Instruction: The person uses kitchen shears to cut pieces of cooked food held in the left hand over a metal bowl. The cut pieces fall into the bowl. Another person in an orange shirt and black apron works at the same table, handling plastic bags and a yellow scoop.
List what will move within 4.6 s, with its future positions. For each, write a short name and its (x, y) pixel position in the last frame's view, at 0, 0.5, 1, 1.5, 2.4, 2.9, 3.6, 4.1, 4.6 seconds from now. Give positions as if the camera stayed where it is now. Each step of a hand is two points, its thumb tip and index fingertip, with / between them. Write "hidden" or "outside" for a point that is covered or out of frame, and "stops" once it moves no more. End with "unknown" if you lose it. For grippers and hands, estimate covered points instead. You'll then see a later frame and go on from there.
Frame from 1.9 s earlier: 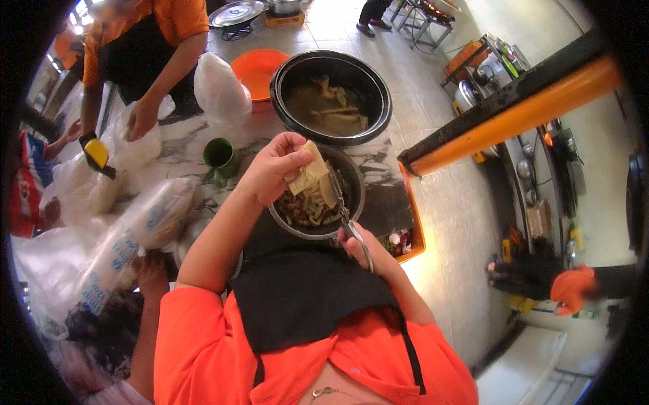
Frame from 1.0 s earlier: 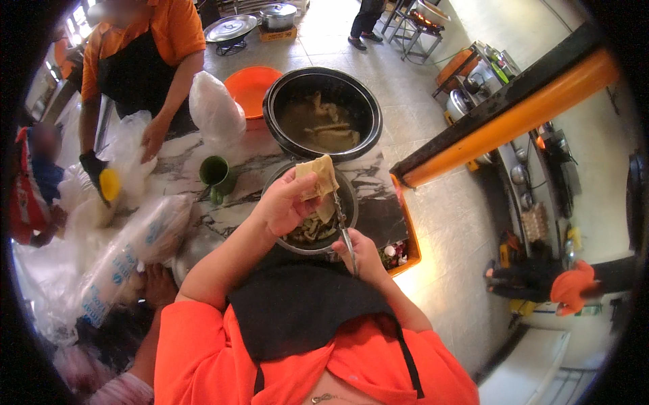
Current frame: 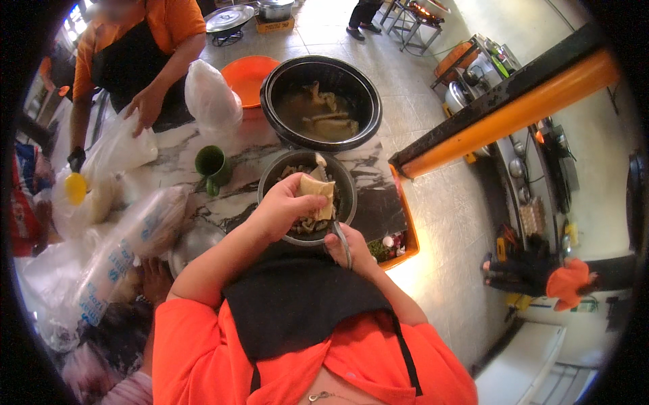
pale folded piece of cooked pork skin: (317, 195) (305, 159) (313, 170) (320, 190) (312, 159) (319, 170) (321, 196) (299, 152) (317, 165)
left hand: (323, 198)/(322, 186) (305, 159)/(306, 150) (315, 172)/(316, 163) (323, 194)/(323, 184) (313, 156)/(312, 150) (319, 170)/(321, 164) (321, 198)/(321, 192) (294, 148)/(298, 139) (317, 163)/(313, 151)
right hand: (326, 236)/(327, 237) (329, 246)/(327, 240) (329, 243)/(333, 239) (325, 242)/(335, 234) (327, 245)/(332, 230) (327, 246)/(339, 234) (325, 244)/(341, 237) (328, 241)/(334, 235) (327, 241)/(335, 233)

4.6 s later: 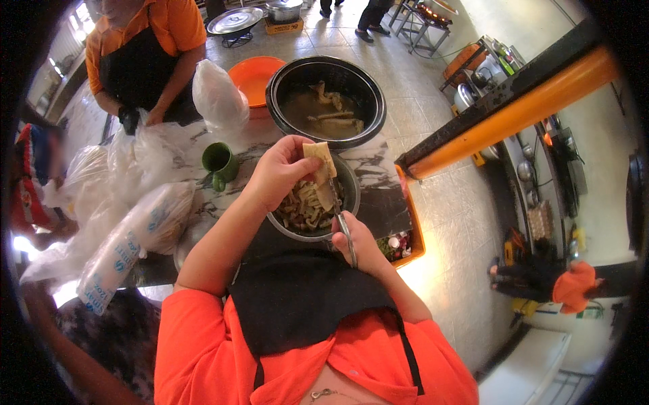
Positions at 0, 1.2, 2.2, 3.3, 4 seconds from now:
pale folded piece of cooked pork skin: (319, 161) (324, 185) (318, 154) (326, 172) (327, 187)
left hand: (319, 158)/(316, 147) (325, 193)/(324, 160) (313, 149)/(311, 143) (324, 174)/(317, 153) (327, 192)/(318, 173)

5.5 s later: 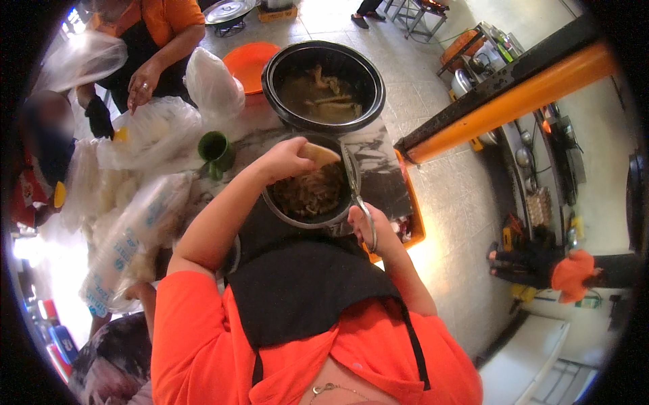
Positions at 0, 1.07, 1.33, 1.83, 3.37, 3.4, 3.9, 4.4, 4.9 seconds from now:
metal kitchen shears: (357, 198) (345, 202) (345, 202) (342, 204) (341, 206) (341, 206) (344, 205) (344, 201) (340, 205)
flat tan slab of cooked pork skin: (319, 156) (318, 169) (316, 175) (315, 162) (312, 161) (312, 161) (318, 174) (310, 160) (309, 162)
left hand: (315, 167)/(312, 153) (317, 167)/(320, 156) (317, 175)/(321, 164) (315, 159)/(318, 148) (316, 160)/(319, 149) (317, 161)/(320, 149) (324, 176)/(330, 162) (315, 161)/(318, 152) (317, 155)/(322, 147)
right hand: (353, 207)/(352, 219) (337, 219)/(342, 222) (337, 219)/(341, 222) (337, 223)/(338, 223) (335, 226)/(338, 225) (334, 226)/(338, 225) (333, 225)/(340, 222) (337, 225)/(339, 223) (333, 230)/(339, 223)

